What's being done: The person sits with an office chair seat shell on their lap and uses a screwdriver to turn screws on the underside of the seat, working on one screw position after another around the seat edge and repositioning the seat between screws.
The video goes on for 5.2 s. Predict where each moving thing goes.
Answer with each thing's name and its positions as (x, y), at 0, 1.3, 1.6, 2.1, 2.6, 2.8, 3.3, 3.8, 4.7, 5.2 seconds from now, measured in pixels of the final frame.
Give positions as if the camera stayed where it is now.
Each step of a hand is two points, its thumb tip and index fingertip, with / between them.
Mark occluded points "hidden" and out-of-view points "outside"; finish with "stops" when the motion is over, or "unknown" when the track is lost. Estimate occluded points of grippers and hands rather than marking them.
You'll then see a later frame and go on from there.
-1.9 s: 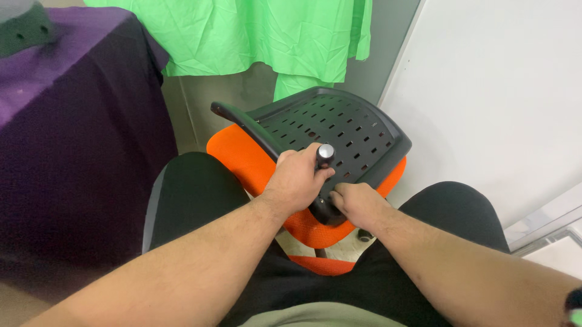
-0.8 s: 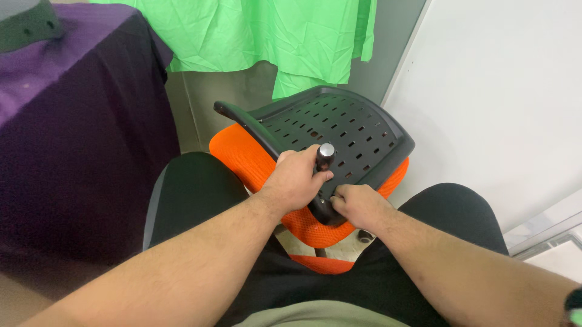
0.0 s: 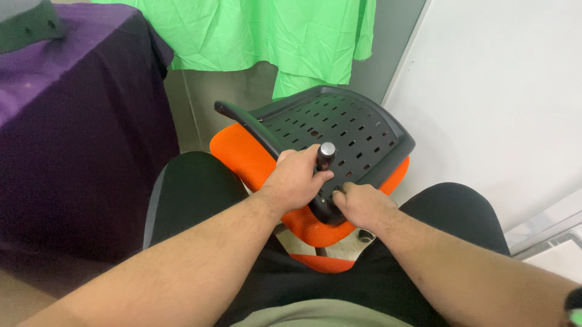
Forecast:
red and black screwdriver: (324, 161) (375, 160) (374, 158) (361, 160) (356, 160) (354, 160) (353, 159) (353, 161) (351, 161) (353, 173)
small dark screw: hidden (338, 195) (338, 195) (332, 201) (334, 206) (336, 207) (334, 205) (335, 205) (332, 207) hidden
left hand: (331, 175)/(322, 164) (327, 178)/(324, 181) (328, 177)/(324, 181) (354, 184)/(350, 167) (357, 179)/(342, 171) (356, 181)/(344, 166) (355, 181)/(343, 169) (355, 182)/(342, 167) (354, 183)/(344, 168) (352, 187)/(349, 170)
right hand: (337, 199)/(340, 200) (383, 147)/(385, 140) (378, 147)/(379, 140) (356, 150)/(375, 144) (358, 138)/(359, 140) (366, 133)/(358, 134) (361, 139)/(363, 129) (363, 159)/(356, 140) (364, 154)/(361, 125) (339, 205)/(335, 202)

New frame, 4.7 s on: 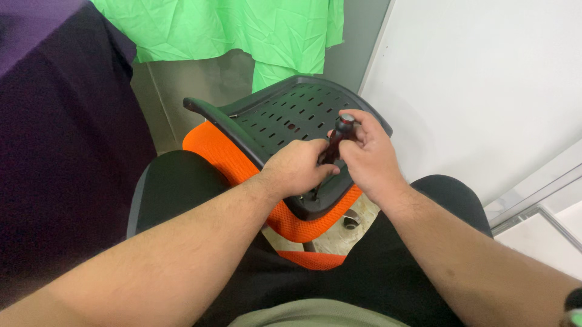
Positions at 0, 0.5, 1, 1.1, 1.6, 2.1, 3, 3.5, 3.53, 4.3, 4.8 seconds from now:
red and black screwdriver: (332, 151) (335, 163) (311, 127) (309, 125) (314, 137) (312, 136) (317, 142) (323, 144) (324, 144) (356, 150) (355, 150)
left hand: (336, 172)/(325, 158) (335, 177)/(331, 160) (321, 140)/(317, 133) (318, 138)/(313, 131) (322, 149)/(313, 141) (322, 148)/(314, 136) (324, 154)/(316, 145) (326, 157)/(319, 147) (327, 157)/(321, 147) (334, 156)/(344, 152) (335, 161)/(343, 153)
right hand: (344, 142)/(340, 114) (323, 195)/(320, 192) (327, 195)/(314, 181) (331, 201)/(311, 185) (327, 185)/(328, 175) (327, 198)/(324, 195) (324, 194)/(325, 191) (331, 178)/(329, 176) (331, 173)/(328, 167) (355, 145)/(374, 121) (354, 146)/(370, 123)

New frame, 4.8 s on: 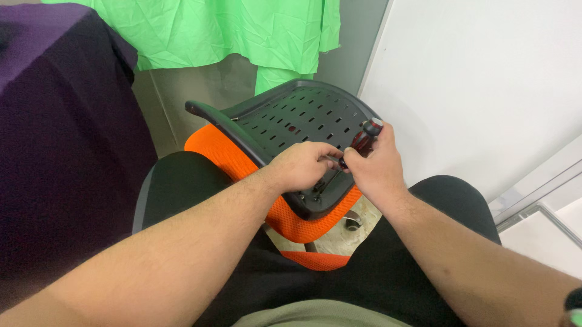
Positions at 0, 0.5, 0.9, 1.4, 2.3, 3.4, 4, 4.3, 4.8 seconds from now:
red and black screwdriver: (352, 153) (349, 150) (342, 153) (338, 152) (331, 154) stops
left hand: (333, 164)/(340, 156) (337, 172)/(335, 160) (337, 172)/(331, 157) (334, 169)/(334, 156) (329, 169)/(326, 164) (336, 161)/(331, 152) (336, 158)/(331, 147) (336, 159)/(332, 143) (332, 159)/(329, 143)
right hand: (351, 149)/(366, 126) (344, 147)/(363, 129) (344, 128)/(350, 120) (359, 118)/(343, 122) (345, 122)/(339, 122) (353, 125)/(342, 119) (345, 124)/(339, 120) (352, 123)/(342, 120) (347, 126)/(336, 120)

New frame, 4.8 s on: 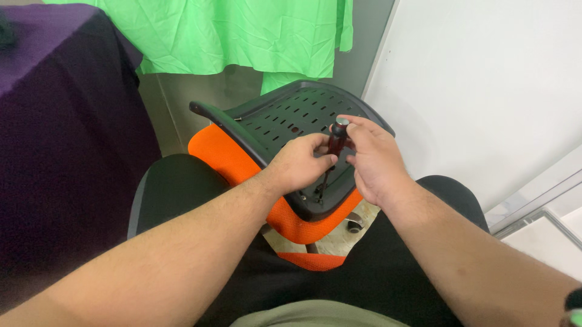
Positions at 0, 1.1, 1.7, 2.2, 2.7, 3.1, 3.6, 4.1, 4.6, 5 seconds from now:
left hand: (335, 159)/(333, 143) (336, 163)/(332, 144) (337, 167)/(326, 137) (337, 167)/(328, 135) (337, 166)/(331, 134) (335, 167)/(328, 141) (339, 171)/(333, 139) (333, 164)/(331, 137) (336, 165)/(333, 140) (340, 172)/(333, 141)
right hand: (350, 127)/(340, 121) (345, 129)/(337, 122) (337, 126)/(340, 119) (339, 130)/(339, 124) (343, 126)/(334, 122) (339, 129)/(343, 123) (341, 133)/(342, 123) (343, 131)/(337, 125) (343, 138)/(339, 127) (342, 138)/(339, 129)

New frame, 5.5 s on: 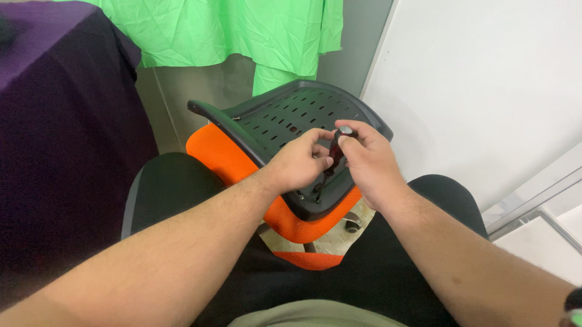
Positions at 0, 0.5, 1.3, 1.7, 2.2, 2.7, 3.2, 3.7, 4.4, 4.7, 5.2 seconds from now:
black perforated plastic seat shell: (303, 137) (303, 137) (303, 137) (303, 137) (314, 143) (311, 138) (309, 138) (313, 139) (311, 136) (308, 135) (306, 137)
red and black screwdriver: (334, 157) (332, 158) (329, 157) (331, 160) (294, 136) (298, 145) (288, 134) (284, 138) (331, 139) (341, 136) (357, 136)
orange padded swivel chair: (283, 183) (283, 183) (283, 183) (283, 183) (283, 183) (291, 178) (294, 179) (297, 180) (304, 174) stops
left hand: (336, 160)/(337, 136) (335, 173)/(329, 139) (330, 169)/(329, 136) (314, 154)/(318, 123) (268, 147)/(262, 131) (272, 163)/(274, 137) (273, 171)/(258, 126) (262, 156)/(246, 129) (304, 170)/(275, 147) (301, 168)/(274, 151) (303, 175)/(290, 162)
right hand: (340, 138)/(334, 126) (332, 138)/(337, 134) (338, 138)/(330, 132) (324, 150)/(323, 138) (291, 143)/(293, 122) (296, 148)/(298, 135) (291, 146)/(290, 122) (282, 146)/(284, 128) (327, 141)/(332, 132) (336, 140)/(343, 131) (350, 141)/(357, 132)

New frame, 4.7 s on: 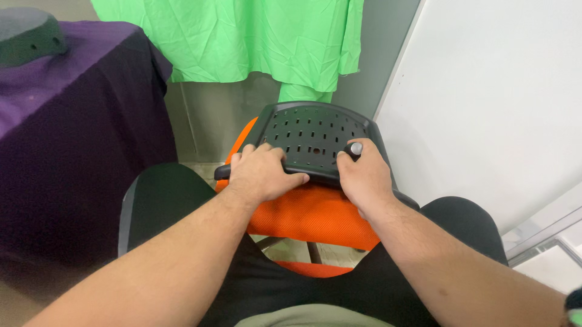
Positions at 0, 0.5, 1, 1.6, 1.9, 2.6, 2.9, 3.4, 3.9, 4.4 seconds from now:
black perforated plastic seat shell: (316, 150) (314, 151) (311, 151) (308, 157) (309, 157) (313, 159) (310, 159) (305, 159) (311, 160) (311, 162)
red and black screwdriver: (348, 153) (364, 153) (348, 158) (362, 154) (352, 157) (354, 162) (331, 171) (325, 183) (332, 183) (334, 176)
orange padded swivel chair: (307, 184) (311, 187) (312, 190) (309, 195) stops
left hand: (307, 182)/(283, 164) (310, 189)/(298, 175) (271, 183)/(270, 187) (276, 200)/(277, 204) (267, 194)/(266, 194) (289, 216)/(291, 214) (291, 206)/(295, 191) (294, 207)/(291, 196) (296, 217)/(294, 214) (303, 221)/(300, 214)
right hand: (343, 156)/(351, 147) (357, 157)/(365, 149) (344, 163)/(350, 149) (365, 166)/(365, 147) (352, 165)/(354, 145) (360, 172)/(354, 153) (339, 184)/(334, 165) (327, 194)/(327, 177) (335, 195)/(335, 178) (337, 182)/(338, 168)

